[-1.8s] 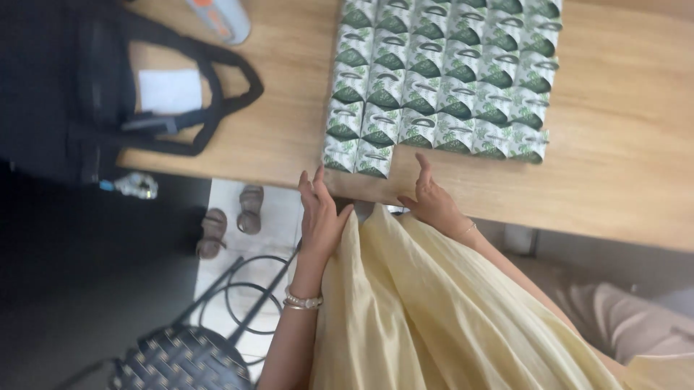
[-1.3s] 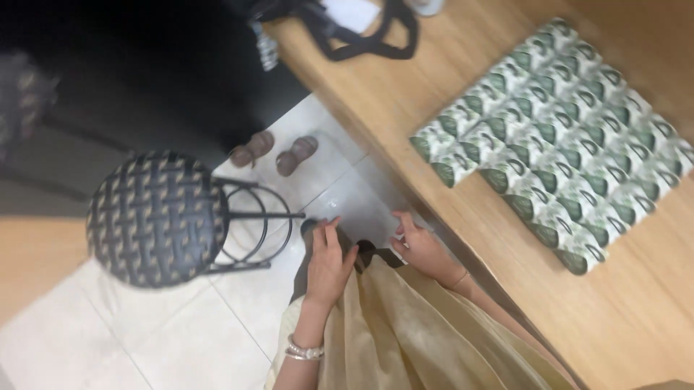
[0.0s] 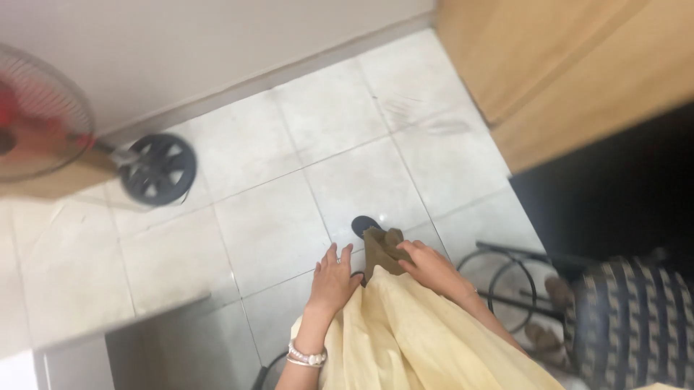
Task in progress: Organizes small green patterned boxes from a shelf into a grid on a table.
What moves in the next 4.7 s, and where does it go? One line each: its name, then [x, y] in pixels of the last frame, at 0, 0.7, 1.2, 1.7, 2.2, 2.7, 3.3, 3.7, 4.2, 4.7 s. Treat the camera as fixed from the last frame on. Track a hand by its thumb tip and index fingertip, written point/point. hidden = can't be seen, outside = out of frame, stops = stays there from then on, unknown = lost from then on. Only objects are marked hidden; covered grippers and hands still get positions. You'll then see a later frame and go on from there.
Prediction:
left hand: [360, 275]/[349, 242] [293, 271]/[268, 272] [155, 285]/[137, 290] [58, 311]/[44, 320] outside outside outside outside outside outside
right hand: [401, 261]/[399, 245] [305, 167]/[297, 159] [183, 219]/[177, 214] [38, 257]/[37, 252] outside outside outside outside outside outside

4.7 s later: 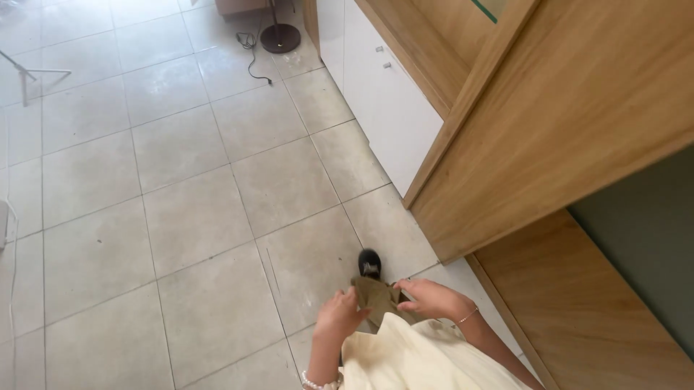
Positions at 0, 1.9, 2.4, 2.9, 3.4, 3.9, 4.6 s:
small green leaf-patterned box: hidden outside outside outside outside outside [365, 30]
left hand: [367, 309]/[351, 293] outside outside outside outside outside [366, 47]/[370, 76]

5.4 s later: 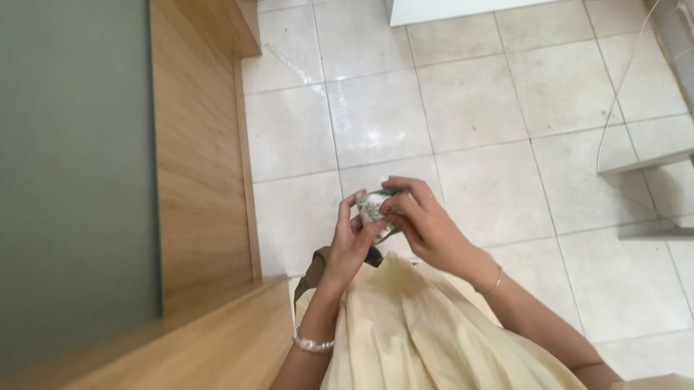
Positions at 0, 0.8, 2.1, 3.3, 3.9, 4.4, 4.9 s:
small green leaf-patterned box: [380, 213] outside outside outside outside outside outside
left hand: [378, 220]/[364, 193] outside outside outside outside outside outside
right hand: [392, 216]/[386, 209] outside outside outside outside outside outside

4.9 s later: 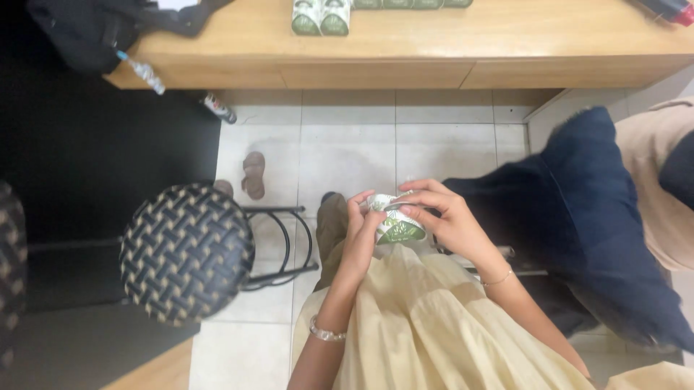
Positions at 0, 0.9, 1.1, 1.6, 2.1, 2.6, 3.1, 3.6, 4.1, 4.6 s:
small green leaf-patterned box: [396, 220] [372, 24] [370, 17] stops
left hand: [379, 212]/[371, 192] [323, 15]/[290, 18] outside outside [314, 1]/outside outside outside [335, 13]/outside [332, 4]/outside outside
right hand: [405, 213]/[397, 202] [376, 8]/[371, 1] [373, 6]/outside stops

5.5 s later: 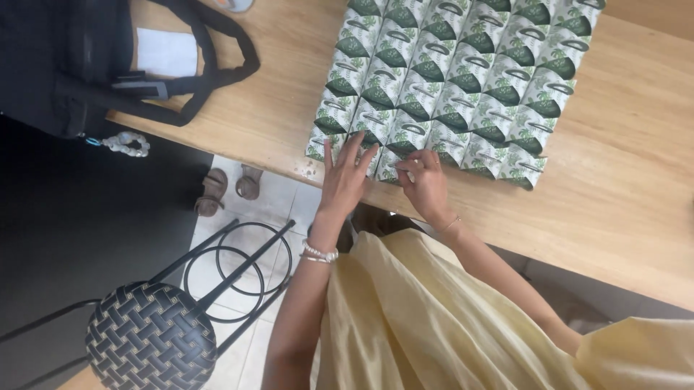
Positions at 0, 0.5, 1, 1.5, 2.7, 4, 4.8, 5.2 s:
left hand: [357, 175]/[376, 147] [343, 261]/[327, 235] outside outside outside outside outside outside
right hand: [401, 172]/[398, 167] [379, 186]/[382, 169] [265, 372]/[254, 363] outside outside outside outside outside

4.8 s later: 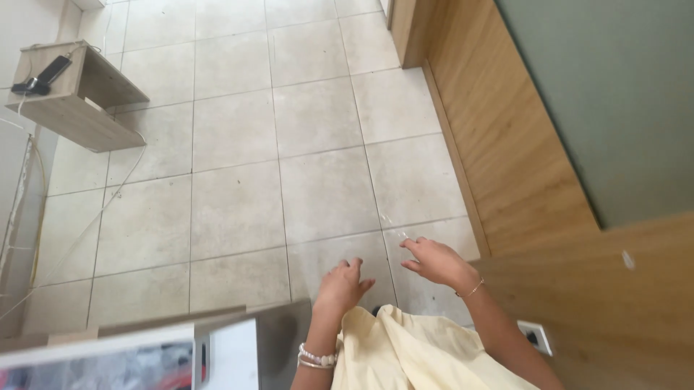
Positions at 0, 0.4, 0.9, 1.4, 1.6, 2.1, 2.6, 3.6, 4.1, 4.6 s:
left hand: [370, 280]/[356, 262] [331, 181]/[317, 177] [327, 54]/[316, 51] outside outside outside outside unknown
right hand: [404, 266]/[403, 248] [363, 159]/[366, 152] [344, 50]/[346, 47] outside outside outside outside unknown

